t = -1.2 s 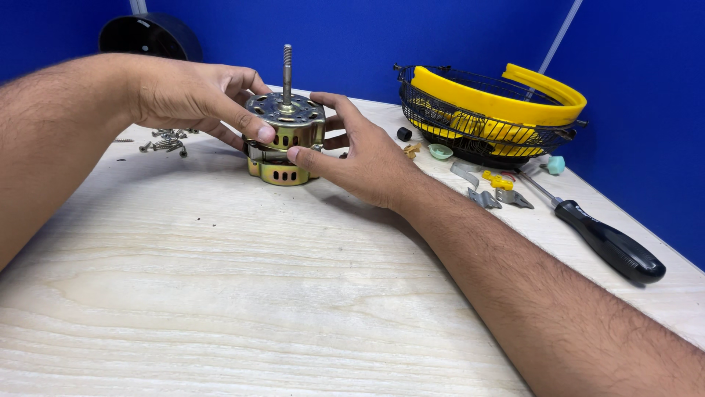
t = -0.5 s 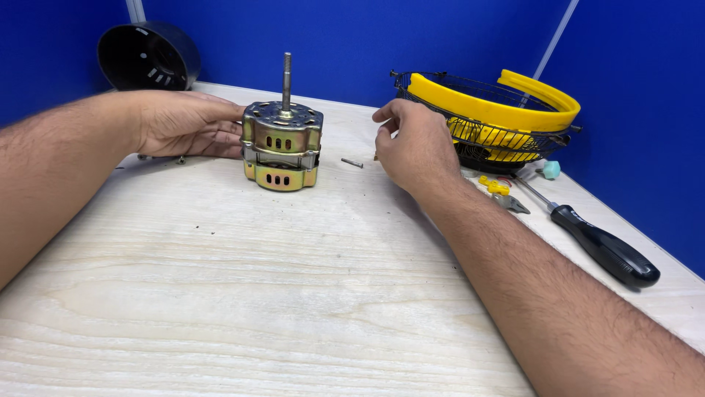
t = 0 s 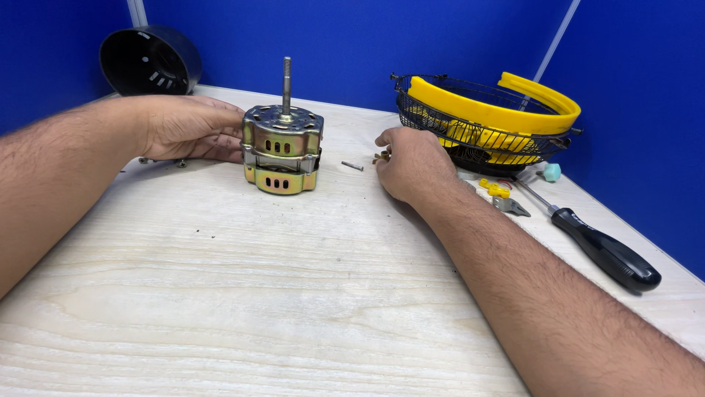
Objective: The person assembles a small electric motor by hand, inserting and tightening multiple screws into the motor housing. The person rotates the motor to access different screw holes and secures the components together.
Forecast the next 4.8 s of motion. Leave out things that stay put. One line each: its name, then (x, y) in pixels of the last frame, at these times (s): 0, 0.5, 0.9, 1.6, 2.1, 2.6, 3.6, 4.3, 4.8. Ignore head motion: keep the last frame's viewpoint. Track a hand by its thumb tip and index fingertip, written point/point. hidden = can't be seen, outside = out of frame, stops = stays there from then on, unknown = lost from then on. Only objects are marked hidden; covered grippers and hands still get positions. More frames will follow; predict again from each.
brown plastic finned piece: (382, 157) (357, 127) (350, 126) (344, 144) (338, 167) (358, 169) stops
mint green dome cap: (439, 159) (439, 159) (439, 159) (439, 159) (439, 159) (424, 154) (398, 144) (393, 154) (387, 169)
left hand: (252, 113)/(257, 134) (259, 115)/(262, 135) (259, 115)/(262, 135) (261, 116)/(262, 135) (260, 115)/(262, 135) (260, 115)/(260, 134) (262, 114)/(262, 134) (217, 100)/(211, 103) (189, 127)/(182, 122)
right hand: (385, 170)/(384, 148) (360, 137)/(365, 118) (346, 142)/(346, 110) (350, 127)/(351, 131) (342, 151)/(355, 157) (385, 157)/(426, 164) (397, 157)/(410, 152) (405, 152)/(406, 150) (401, 164)/(404, 160)

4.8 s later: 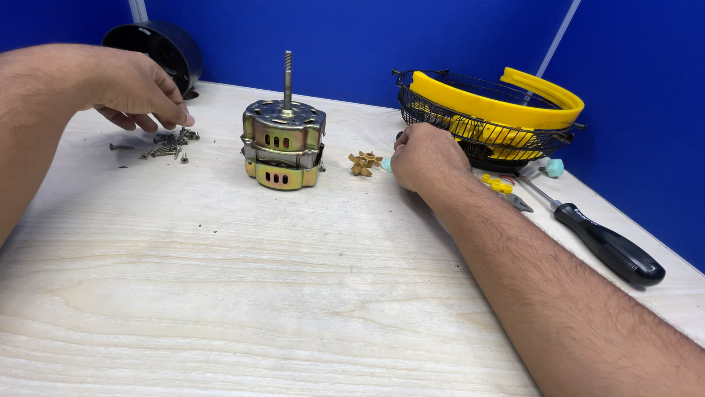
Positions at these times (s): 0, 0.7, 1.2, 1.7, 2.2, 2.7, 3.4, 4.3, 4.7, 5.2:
brown plastic finned piece: (361, 167) (353, 161) (342, 153) stops
brown plastic star-shaped piece: (371, 160) hidden hidden (354, 144) (363, 168) stops
yellow plastic curved rim: (496, 111) (496, 111) (496, 111) (496, 111) (496, 111) (496, 111) (496, 111) (496, 111) (514, 110) (498, 81)
left hand: (187, 122)/(179, 117) (181, 139)/(160, 135) (204, 131)/(195, 125) (222, 98)/(223, 117) (211, 134)/(198, 133) (237, 126)/(235, 119) (246, 139)/(233, 138) (243, 144)/(233, 143) (241, 144)/(235, 139) (243, 144)/(237, 137)
right hand: (400, 159)/(403, 155) (358, 156)/(370, 152) (354, 152)/(357, 136) (365, 121)/(365, 115) (365, 141)/(366, 138) (349, 151)/(364, 150) (401, 152)/(428, 147) (422, 117)/(444, 97) (425, 116)/(453, 97) (421, 107)/(439, 96)

